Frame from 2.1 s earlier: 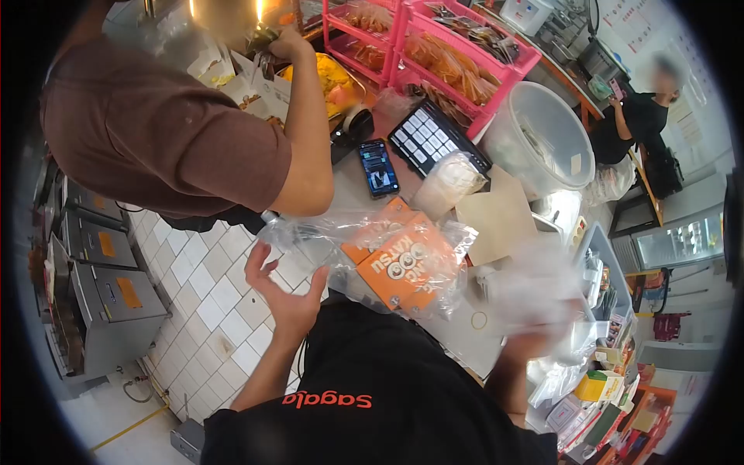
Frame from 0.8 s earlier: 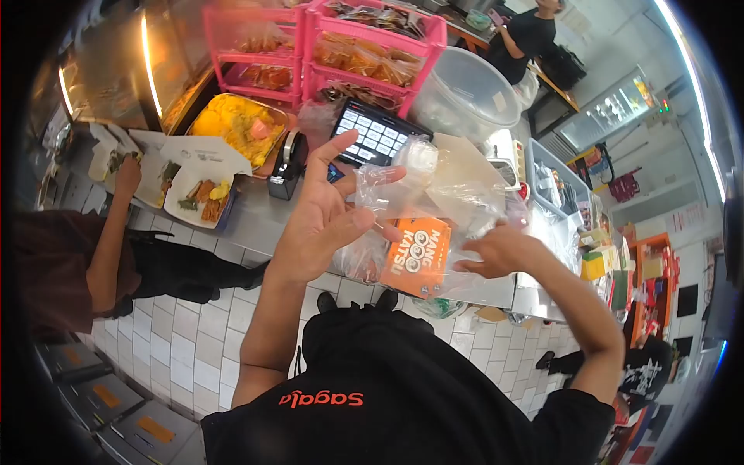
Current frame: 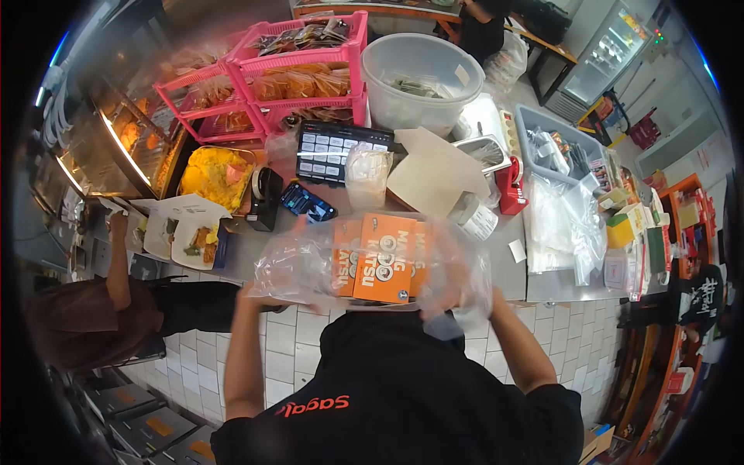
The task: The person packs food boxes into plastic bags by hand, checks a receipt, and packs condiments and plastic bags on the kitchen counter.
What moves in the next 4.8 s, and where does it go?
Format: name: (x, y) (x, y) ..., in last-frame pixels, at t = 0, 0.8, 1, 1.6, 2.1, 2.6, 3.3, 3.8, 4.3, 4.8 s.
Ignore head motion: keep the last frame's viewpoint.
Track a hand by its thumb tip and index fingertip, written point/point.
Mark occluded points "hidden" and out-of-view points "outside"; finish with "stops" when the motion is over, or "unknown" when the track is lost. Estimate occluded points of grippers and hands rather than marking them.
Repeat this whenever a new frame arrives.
clear plastic bag of orange food boxes: (378, 260) (384, 243) (382, 243) (388, 247) (407, 258) (502, 248) (563, 276) (605, 216) (545, 299) (510, 291)
left hand: (323, 300)/(308, 229) (391, 289)/(376, 223) (394, 282)/(387, 245) (392, 245)/(386, 239) (391, 264)/(394, 248) (471, 243)/(472, 217) (604, 242)/(599, 227) (616, 198)/(617, 179) (592, 226)/(594, 200) (515, 219)/(495, 207)
right hand: (427, 312)/(422, 252) (369, 258)/(361, 230) (364, 256)/(362, 242) (368, 286)/(364, 263) (414, 324)/(432, 293) (585, 298)/(588, 227) (601, 269)/(572, 254) (660, 260)/(644, 250) (572, 284)/(545, 275) (489, 357)/(468, 353)

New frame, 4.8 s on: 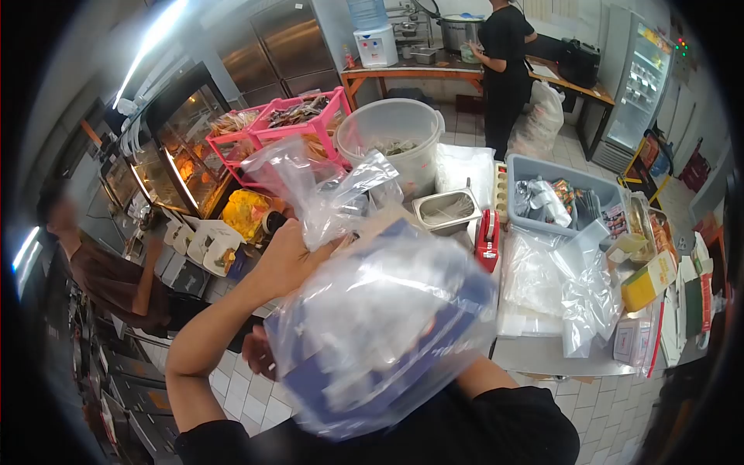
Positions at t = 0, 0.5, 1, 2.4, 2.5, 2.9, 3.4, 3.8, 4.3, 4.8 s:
clear plastic bag of orange food boxes: (378, 325) (363, 285) (361, 297) (347, 282) stops
thin white zip tie: hidden hidden (441, 209) (355, 300) (354, 298) (354, 291) (353, 282) stops
left hand: (334, 245)/(335, 237) (330, 262)/(335, 247) (346, 300)/(349, 287) (346, 278)/(344, 260) (340, 284)/(335, 270) (346, 292)/(339, 276) (346, 285)/(346, 278) (347, 282)/(351, 277) (347, 283)/(351, 279) (348, 287)/(352, 285)
right hand: (318, 366)/(318, 362) (369, 365)/(373, 361) (443, 208)/(447, 206) (355, 296)/(358, 302) (356, 287)/(357, 295) (356, 288)/(358, 295) (355, 284)/(360, 288) (353, 283)/(356, 285) (352, 282)/(354, 284) (354, 279)/(359, 277)

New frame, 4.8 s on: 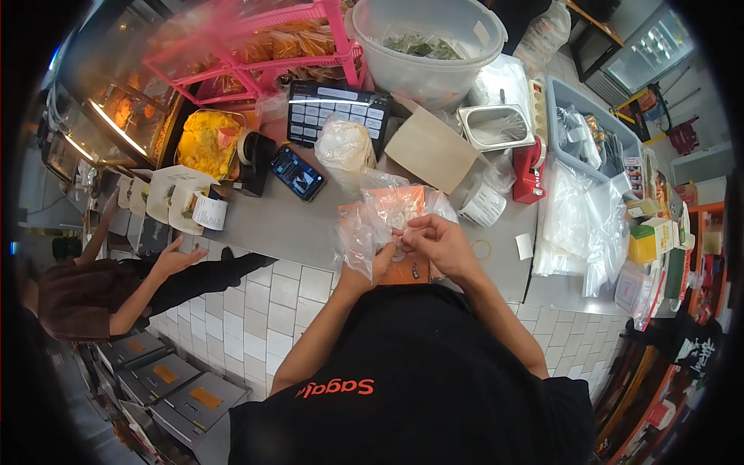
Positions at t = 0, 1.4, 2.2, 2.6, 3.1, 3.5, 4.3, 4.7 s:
long printed receipt: (482, 205) (482, 205) (482, 205) (482, 205) (482, 205) (482, 205) (497, 222) (508, 218)
left hand: (393, 241)/(395, 237) (393, 240)/(395, 234) (392, 239)/(394, 232) (395, 238)/(397, 232) (398, 234)/(391, 216) (387, 243)/(379, 233) (514, 247)/(512, 234) (533, 206)/(529, 193)
right hand: (409, 235)/(410, 228) (407, 244)/(408, 244) (406, 238)/(404, 235) (418, 230)/(416, 233) (405, 257)/(405, 254) (468, 222)/(472, 221) (520, 256)/(519, 236) (558, 264)/(559, 247)

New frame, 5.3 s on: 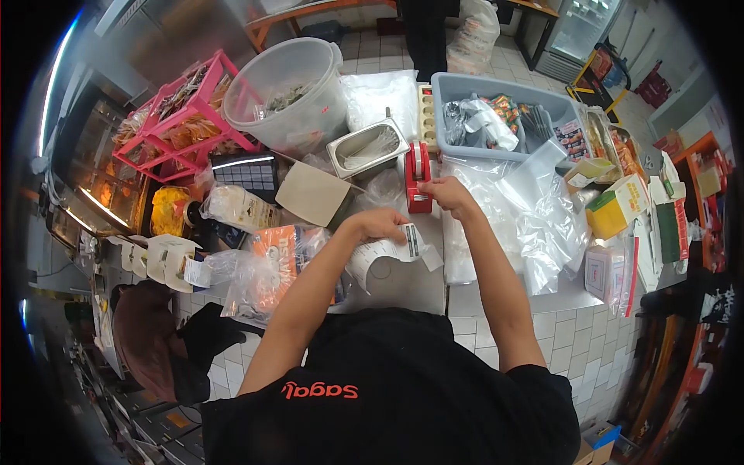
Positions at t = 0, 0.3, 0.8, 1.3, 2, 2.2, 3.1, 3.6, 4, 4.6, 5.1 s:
long printed receipt: (384, 251) (400, 247) (413, 263) (408, 287) (284, 319) (293, 322) (313, 311) (301, 313) (303, 303) (307, 313) (318, 303)
left hand: (402, 245)/(414, 239) (410, 242)/(422, 237) (419, 213)/(426, 215) (381, 238)/(383, 236) (221, 304)/(224, 299) (227, 310)/(232, 305) (246, 293)/(248, 294) (245, 297)/(239, 292) (271, 292)/(266, 282) (307, 327)/(309, 319) (324, 324)/(338, 329)
right hand: (419, 185)/(423, 193) (428, 240)/(429, 248) (425, 307)/(430, 314) (444, 319)/(450, 319) (291, 306)/(302, 305) (297, 324)/(308, 323) (312, 297)/(320, 296) (299, 304)/(313, 299) (361, 255)/(371, 247) (417, 216)/(417, 222) (387, 271)/(386, 277)

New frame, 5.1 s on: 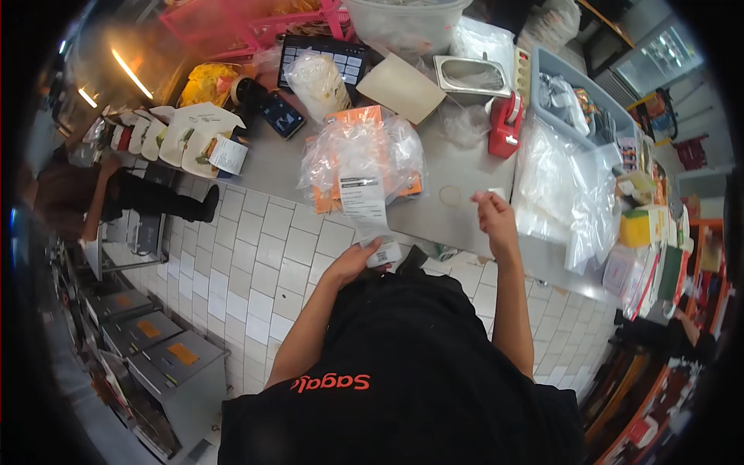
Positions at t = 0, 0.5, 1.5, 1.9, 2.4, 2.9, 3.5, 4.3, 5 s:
clear plastic bag of orange food boxes: (362, 158) (362, 158) (381, 176) (468, 238) (571, 284) (593, 367) (644, 323) (661, 277) (671, 276)
long printed receipt: (367, 216) (375, 223) (399, 214) (435, 269) (542, 311) (604, 319) (644, 323) hidden hidden
printed order receipt: (228, 155) (228, 155) (228, 155) (228, 155) (228, 155) (228, 155) (228, 155) (228, 155) (298, 171)
left hand: (380, 239)/(388, 248) (375, 250)/(389, 255) (391, 134)/(387, 129) (516, 182)/(516, 214) (650, 254)/(641, 278) (617, 413)/(625, 408) (565, 320)/(560, 303) (237, 175)/(243, 180) (292, 184)/(298, 172)
right hand: (480, 195)/(474, 201) (381, 274)/(380, 291) (394, 264)/(394, 263) (458, 255)/(452, 246) (595, 284)/(594, 272) (617, 374)/(608, 363) (673, 329)/(665, 323) (665, 289)/(663, 284) (295, 161)/(312, 154)

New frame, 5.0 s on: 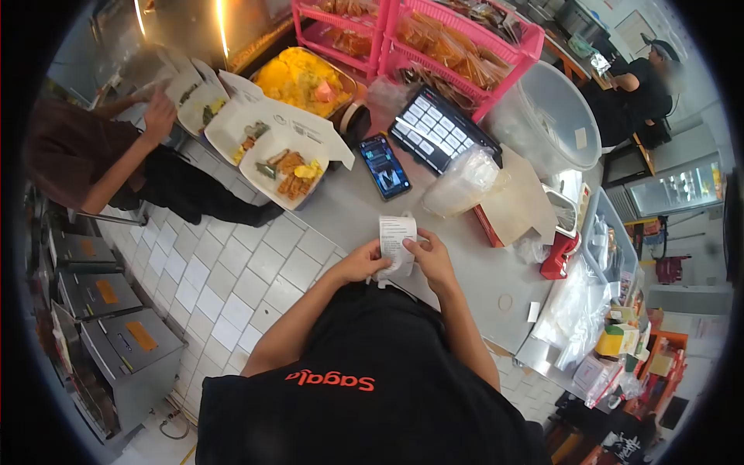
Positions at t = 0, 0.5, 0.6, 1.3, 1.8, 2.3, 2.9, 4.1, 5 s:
printed order receipt: (396, 245) (441, 261) (454, 265) (472, 276) (474, 276) (474, 276) (474, 276) (473, 275) (449, 267)
left hand: (393, 261)/(398, 247) (420, 274)/(418, 270) (428, 276)/(423, 272) unknown
right hand: (407, 241)/(415, 232) (459, 256)/(462, 245) (474, 258)/(476, 249) (465, 273)/(471, 271) (476, 270)/(481, 269) (475, 282)/(482, 283) (467, 284)/(474, 282) (454, 277)/(482, 267) (431, 266)/(463, 263)

